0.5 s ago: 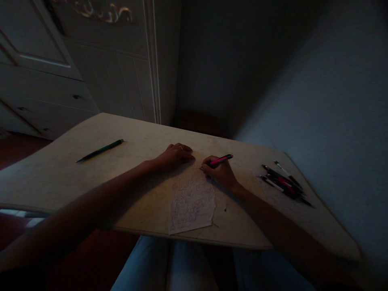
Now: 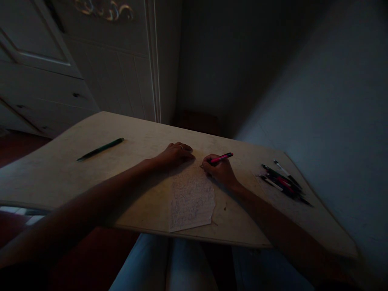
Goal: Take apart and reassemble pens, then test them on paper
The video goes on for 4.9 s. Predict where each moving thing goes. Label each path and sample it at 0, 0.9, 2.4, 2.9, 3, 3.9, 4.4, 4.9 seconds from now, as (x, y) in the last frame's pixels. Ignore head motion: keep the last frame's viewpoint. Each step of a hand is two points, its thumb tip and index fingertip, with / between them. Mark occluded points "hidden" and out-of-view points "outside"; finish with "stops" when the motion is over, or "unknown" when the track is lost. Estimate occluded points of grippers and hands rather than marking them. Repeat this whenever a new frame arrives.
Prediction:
left hand: (190, 158)/(195, 159) (189, 158)/(195, 159) (193, 163)/(195, 159) (193, 163)/(195, 158) (193, 163)/(195, 159) (193, 164)/(195, 159) (193, 164)/(195, 160) (189, 150)/(192, 150)
right hand: (203, 164)/(203, 166) (205, 162)/(206, 164) (203, 165)/(204, 165) (205, 162)/(206, 164) (204, 163)/(205, 165) (204, 164)/(205, 166) (205, 161)/(206, 163) (212, 156)/(212, 142)

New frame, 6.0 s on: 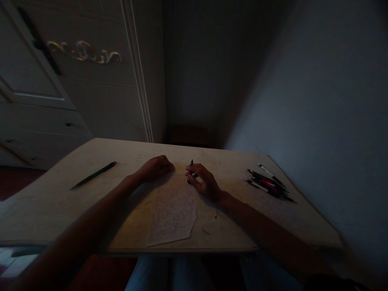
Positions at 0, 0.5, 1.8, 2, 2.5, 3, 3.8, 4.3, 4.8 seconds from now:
pink and black pen: (190, 171) (193, 171) (265, 179) stops
green pen barrel: (95, 175) (95, 175) (98, 172) (96, 173) (122, 170) (177, 157) (185, 159) (186, 161) (187, 163)
left hand: (172, 167)/(174, 168) (172, 167)/(173, 168) (111, 170)/(107, 171) (104, 178)/(104, 174) (121, 172)/(128, 164) (180, 156)/(176, 158) (176, 158)/(175, 154) (177, 159)/(176, 158) (177, 160)/(175, 168)
right hand: (190, 178)/(184, 169) (196, 171)/(194, 159) (273, 181)/(269, 181) (272, 178)/(268, 180) (219, 180)/(216, 178) (191, 157)/(181, 166) (202, 152)/(200, 166) stops

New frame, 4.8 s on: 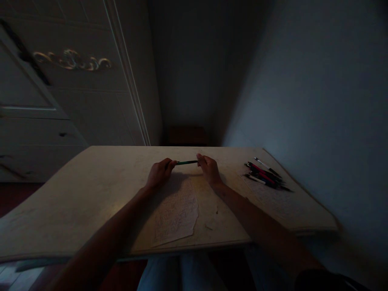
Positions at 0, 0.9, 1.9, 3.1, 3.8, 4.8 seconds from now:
green pen barrel: (185, 162) (185, 165) (181, 161) (176, 162) (182, 164) (184, 161)
left hand: (175, 161)/(174, 169) (176, 162)/(176, 166) (172, 160)/(173, 163) (170, 160)/(172, 161) (176, 163)/(178, 164) (180, 164)/(177, 153)
right hand: (198, 154)/(199, 166) (198, 155)/(198, 166) (196, 158)/(194, 161) (203, 165)/(198, 165) (192, 165)/(188, 165) (200, 165)/(193, 165)

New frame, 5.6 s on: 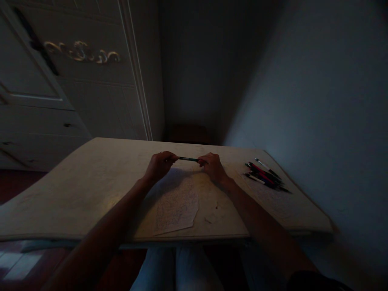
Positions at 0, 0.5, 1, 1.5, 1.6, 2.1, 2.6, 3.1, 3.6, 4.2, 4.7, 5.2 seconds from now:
green pen barrel: (185, 158) (185, 159) (185, 160) (184, 160) (184, 160) (184, 161) (182, 161) (181, 161) (176, 162) (174, 160) (176, 163) (175, 166)
thin ink refill: hidden hidden hidden hidden hidden hidden hidden hidden (196, 163) (198, 165) (195, 167) (190, 169)
left hand: (178, 156)/(177, 161) (179, 158)/(177, 161) (179, 160)/(179, 160) (182, 162)/(181, 156) (180, 160)/(179, 162) (182, 163)/(181, 160) (183, 165)/(180, 156) (178, 159)/(175, 162) (174, 160)/(173, 157) (171, 161)/(171, 158) (171, 164)/(171, 163) (184, 173)/(186, 172)

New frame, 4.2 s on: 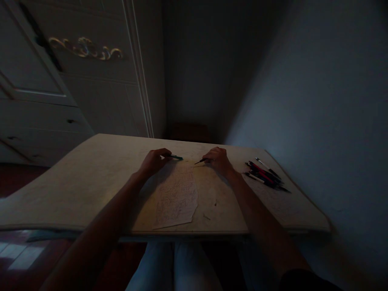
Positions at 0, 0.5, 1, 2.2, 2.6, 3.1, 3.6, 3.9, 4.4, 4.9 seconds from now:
thin ink refill: (198, 162) (195, 165) (190, 166) (182, 166) (182, 165) (181, 167) stops
left hand: (171, 158)/(172, 156) (171, 161)/(171, 160) (184, 170)/(186, 170) (180, 167)/(181, 168) (179, 166)/(181, 167) (179, 163)/(180, 163) (161, 156)/(166, 159) (163, 158)/(166, 162) (165, 159)/(168, 163) (165, 159)/(169, 163)
right hand: (205, 160)/(201, 160) (201, 162)/(197, 161) (196, 164)/(194, 162) (198, 163)/(198, 164) (200, 160)/(199, 157) (197, 164)/(199, 162) (213, 146)/(211, 154) (221, 142)/(222, 158) (211, 146)/(215, 162) (211, 146)/(216, 163)

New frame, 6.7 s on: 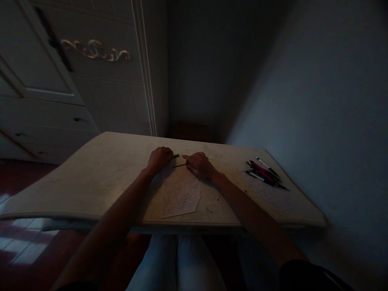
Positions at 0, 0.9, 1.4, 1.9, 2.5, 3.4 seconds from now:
thin ink refill: (181, 165) (183, 168) (196, 153) (202, 149) (202, 153) (197, 155)
right hand: (187, 167)/(181, 157) (186, 165)/(179, 161) (200, 155)/(195, 151) (205, 152)/(200, 150) (203, 154)/(201, 153) (202, 156)/(197, 156)

